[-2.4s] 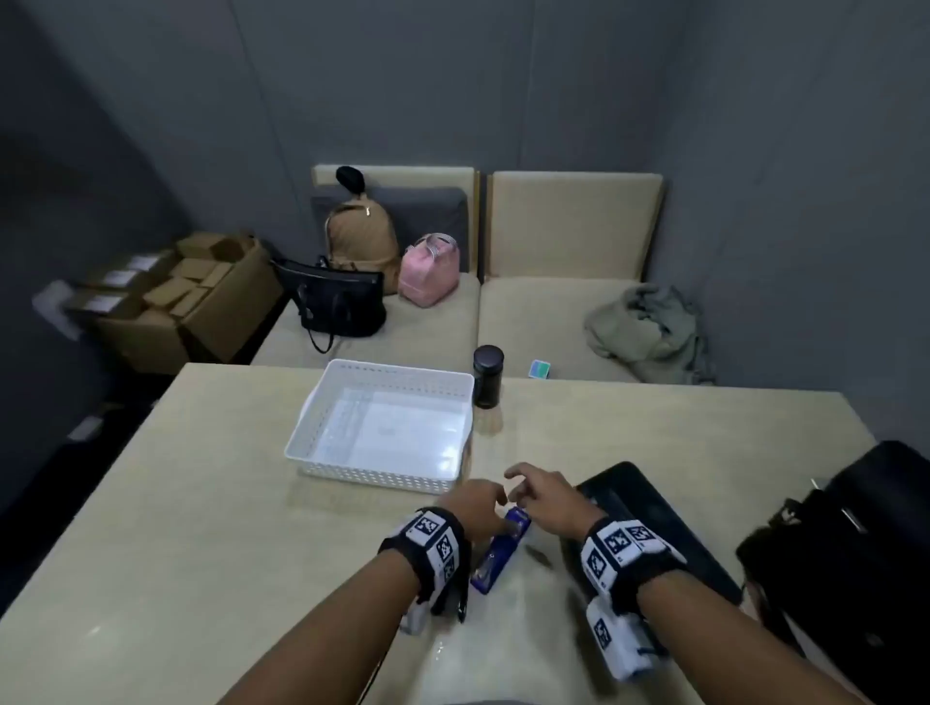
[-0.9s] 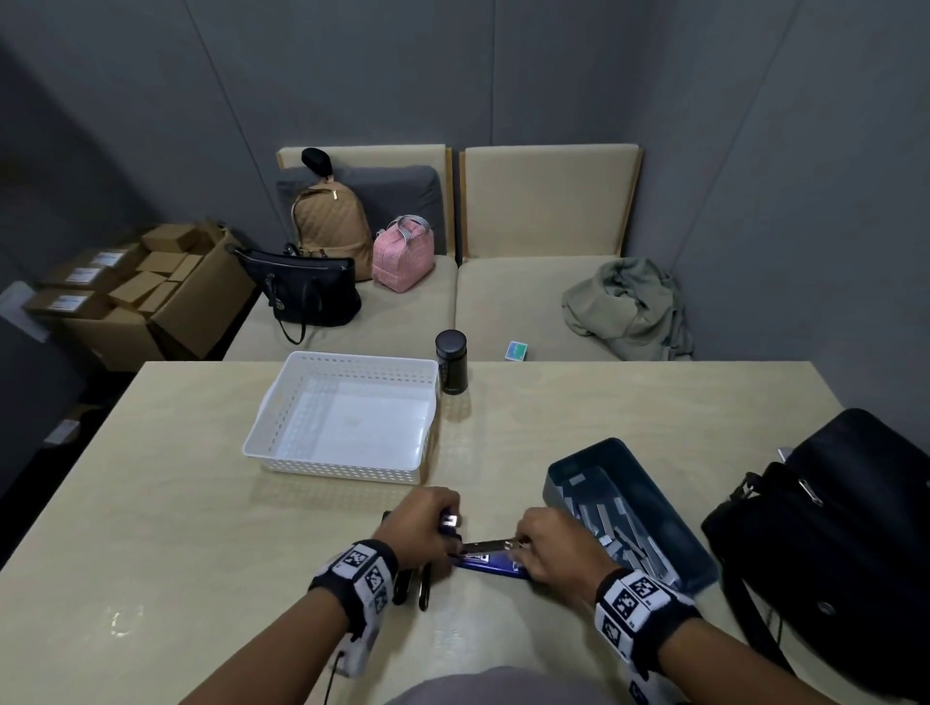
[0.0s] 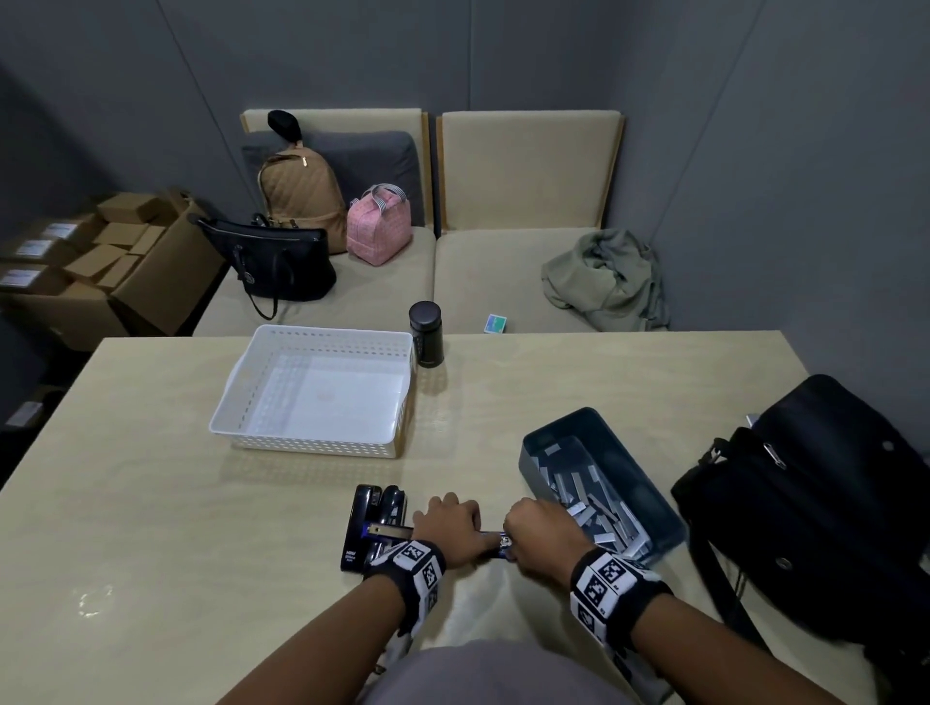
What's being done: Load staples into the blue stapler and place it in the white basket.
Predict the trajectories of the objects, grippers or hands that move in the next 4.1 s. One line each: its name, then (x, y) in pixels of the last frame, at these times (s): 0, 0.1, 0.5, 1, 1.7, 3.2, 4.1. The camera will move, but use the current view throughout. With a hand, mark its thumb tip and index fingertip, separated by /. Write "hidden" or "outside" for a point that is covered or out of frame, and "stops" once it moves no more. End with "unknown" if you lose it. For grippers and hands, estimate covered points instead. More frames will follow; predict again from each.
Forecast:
blue stapler: (491, 544) (492, 544) (479, 544) (487, 543) (484, 546) (462, 546) (464, 546)
strip of staples: hidden hidden hidden hidden (566, 454) (474, 537) (477, 539)
left hand: (501, 536)/(473, 531) (502, 540)/(475, 530) (460, 538)/(458, 537) (452, 535)/(457, 538) (454, 536)/(459, 538) (445, 532)/(458, 540) (446, 532)/(458, 539)
right hand: (513, 539)/(523, 528) (516, 537)/(520, 530) (521, 537)/(520, 533) (529, 449)/(522, 449) (564, 465)/(575, 467) (484, 536)/(487, 534) (492, 535)/(483, 531)

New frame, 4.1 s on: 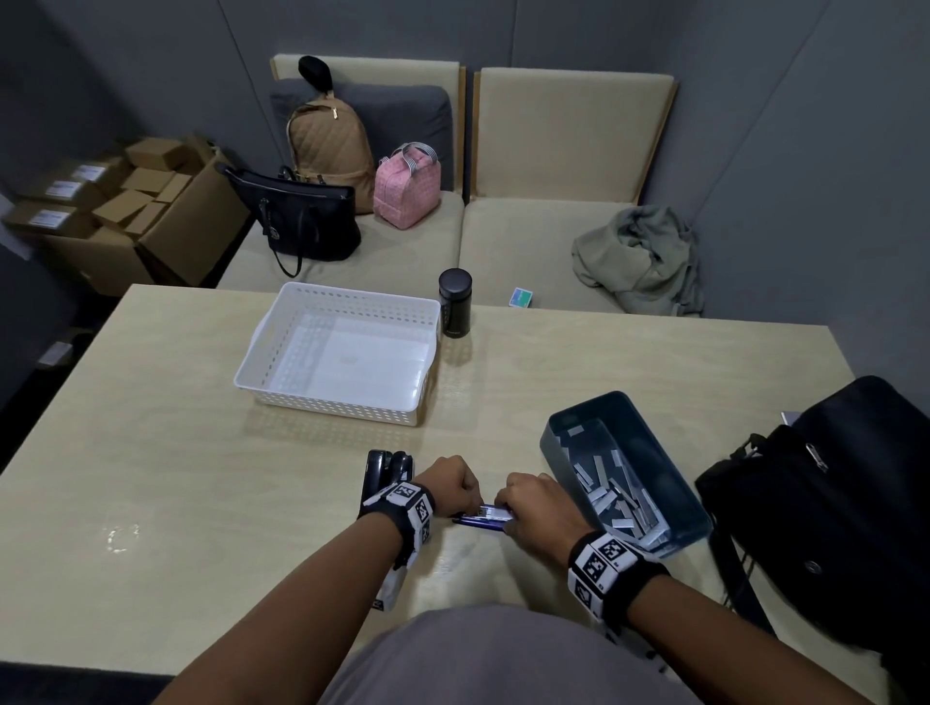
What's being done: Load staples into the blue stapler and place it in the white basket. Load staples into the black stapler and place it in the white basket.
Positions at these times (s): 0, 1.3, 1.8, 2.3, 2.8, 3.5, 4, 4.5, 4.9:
blue stapler: (481, 519) (481, 516) (498, 508) (496, 526) (455, 425) (386, 360) (420, 359) stops
black stapler with orange tip: (400, 468) (400, 468) (400, 468) (400, 468) (400, 468) (400, 468) (400, 468) (400, 468) (432, 505)
left hand: (463, 503)/(475, 511) (449, 530)/(463, 493) (474, 498)/(479, 472) (489, 490)/(480, 489) (454, 413)/(436, 377) (399, 319)/(390, 350) (418, 331)/(412, 355) (436, 409)/(448, 406) (418, 488)/(422, 487)
right hand: (510, 511)/(501, 506) (515, 520)/(501, 495) (524, 550)/(506, 460) (491, 526)/(474, 517) (455, 433)/(458, 394) (417, 325)/(400, 324) (453, 362)/(445, 357) (467, 429)/(455, 428) (486, 464)/(477, 460)

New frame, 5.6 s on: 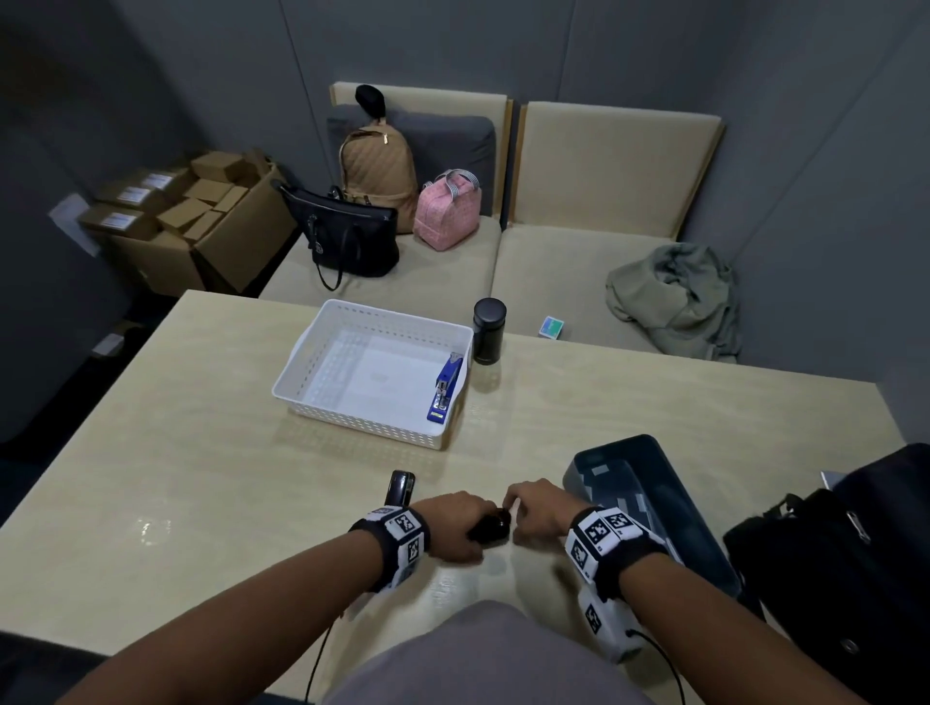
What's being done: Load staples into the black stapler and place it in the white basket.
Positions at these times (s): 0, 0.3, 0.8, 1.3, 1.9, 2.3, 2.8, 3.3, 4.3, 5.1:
black stapler with orange tip: (490, 528) (503, 527) (501, 492) (504, 519) (487, 521) (490, 524) (489, 528) (487, 527) (489, 527) (476, 530)
left hand: (474, 549)/(483, 524) (489, 540)/(496, 514) (479, 467)/(478, 450) (479, 515)/(480, 505) (545, 524)/(528, 527) (537, 529)/(523, 531) (535, 531)/(519, 541) (534, 530)/(518, 539) (536, 529)/(520, 543) (542, 535)/(481, 513)
right hand: (519, 537)/(504, 513) (520, 516)/(517, 519) (543, 504)/(525, 483) (536, 521)/(517, 508) (631, 470)/(608, 456) (638, 524)/(623, 524) (627, 509)/(626, 499) (634, 505)/(619, 499) (619, 528)/(609, 523) (561, 499)/(524, 496)

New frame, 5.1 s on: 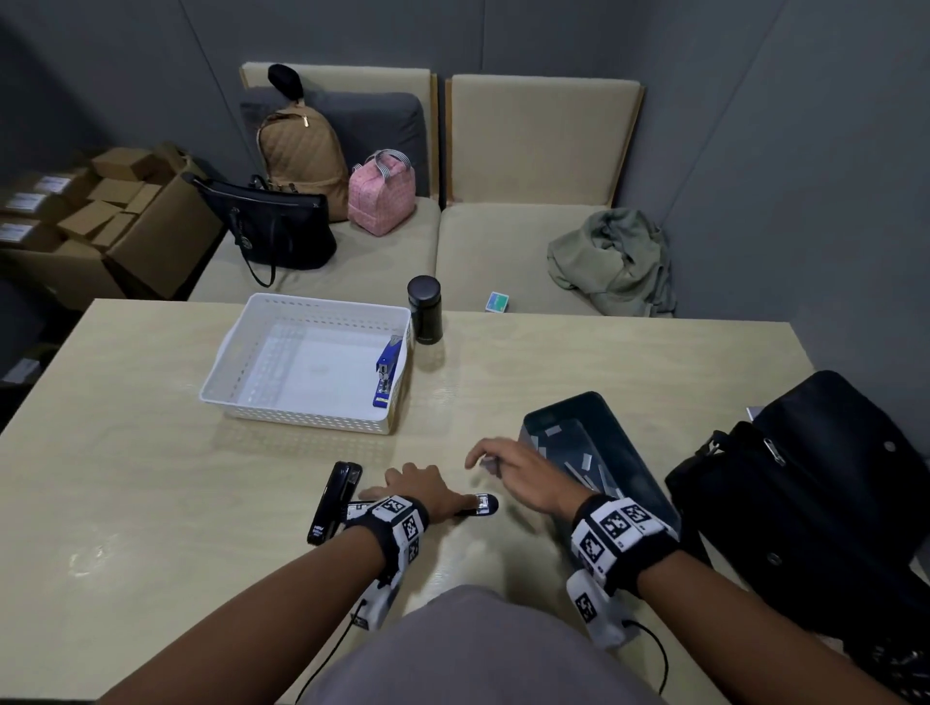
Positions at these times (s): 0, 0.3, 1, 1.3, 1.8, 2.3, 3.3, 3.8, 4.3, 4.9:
black stapler with orange tip: (427, 507) (413, 527) (406, 536) (438, 533) (433, 537) (432, 538) stops
strip of staples: (490, 464) (493, 499) hidden hidden hidden (474, 504) (448, 530) (446, 524) (443, 533) (443, 535)
left hand: (494, 502)/(435, 491) (482, 521)/(427, 515) (467, 526)/(420, 508) (424, 535)/(411, 529) (417, 542)/(412, 539) stops
right hand: (507, 465)/(472, 466) (507, 491)/(495, 496) (476, 527)/(472, 523) (476, 526)/(471, 521) (487, 523)/(468, 511) (481, 504)/(480, 506) (453, 545)/(443, 538) (450, 535)/(444, 524) (452, 537)/(446, 536) (456, 540)/(449, 534)

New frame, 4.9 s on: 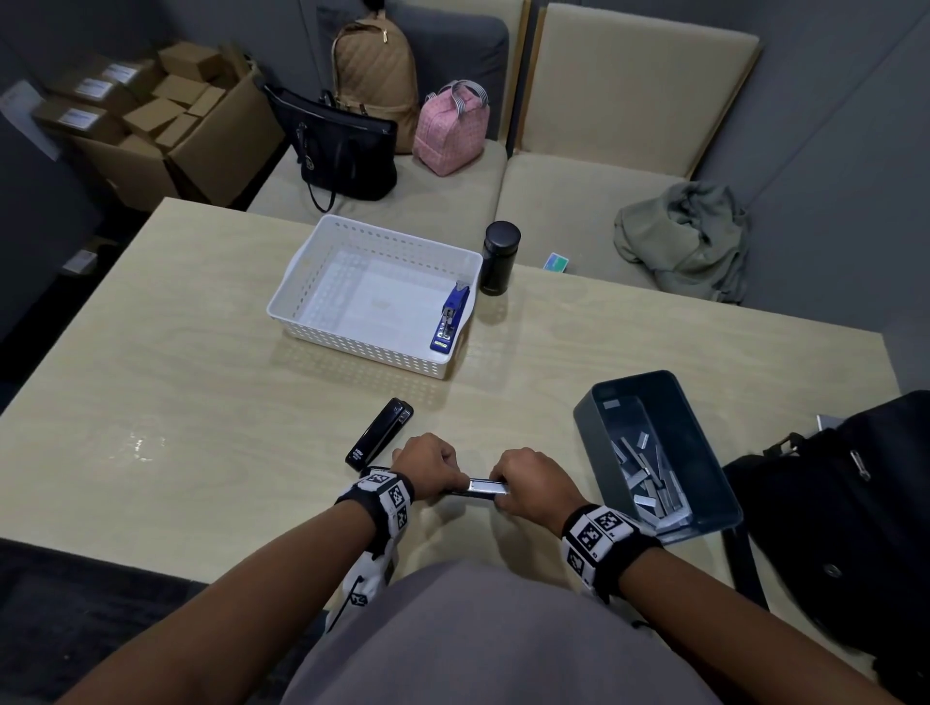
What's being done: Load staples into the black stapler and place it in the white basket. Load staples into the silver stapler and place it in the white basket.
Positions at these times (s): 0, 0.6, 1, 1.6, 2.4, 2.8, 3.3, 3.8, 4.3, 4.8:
black stapler with orange tip: (472, 490) (478, 478) (500, 460) (482, 475) (431, 253) (431, 309) (434, 300) stops
black and silver stapler: (379, 435) (379, 435) (379, 435) (379, 435) (379, 435) (379, 435) (379, 435) (441, 446) (509, 468) (478, 471)
left hand: (467, 485)/(454, 482) (429, 488)/(434, 466) (486, 454)/(486, 431) (490, 438)/(473, 441) (433, 262)/(410, 265) (436, 305)/(420, 310) (395, 302)/(404, 302) (438, 446)/(438, 434) (495, 465)/(495, 443) (402, 458)/(408, 457)
right hand: (502, 492)/(494, 486) (530, 482)/(527, 472) (524, 490)/(511, 448) (484, 446)/(488, 471) (509, 373)/(498, 358) (517, 385)/(499, 372) (505, 422)/(489, 410) (521, 442)/(499, 433) (533, 486)/(528, 466) (532, 491)/(534, 477)

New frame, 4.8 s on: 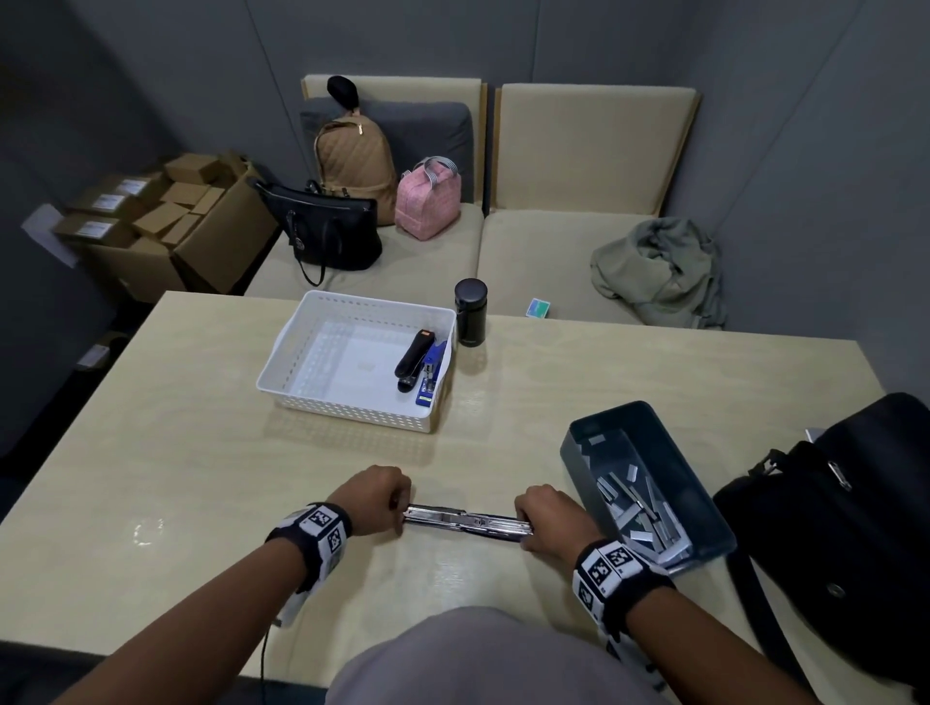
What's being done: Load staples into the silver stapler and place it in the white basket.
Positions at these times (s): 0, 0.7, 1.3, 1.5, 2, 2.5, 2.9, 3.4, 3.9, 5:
black and silver stapler: (465, 522) (487, 527) (491, 524) (491, 524) (490, 524) (489, 525) (484, 525) (479, 524) (480, 523) (465, 519)
strip of staples: hidden hidden hidden hidden (598, 465) (593, 433) (502, 497) (495, 524) hidden hidden
left hand: (392, 516)/(397, 515) (477, 528)/(489, 519) (481, 527)/(490, 516) (479, 527)/(490, 515) (479, 527)/(492, 515) (480, 529)/(491, 515) (483, 537)/(486, 520) (481, 542)/(488, 523) (481, 542)/(488, 521) (415, 522)/(419, 498)
right hand: (525, 537)/(525, 522) (583, 438)/(575, 437) (618, 486)/(612, 490) (618, 481)/(609, 489) (599, 468)/(603, 473) (592, 425)/(586, 419) (502, 496)/(516, 504) (507, 521)/(509, 522) (508, 516)/(512, 523) (525, 525)/(525, 528)

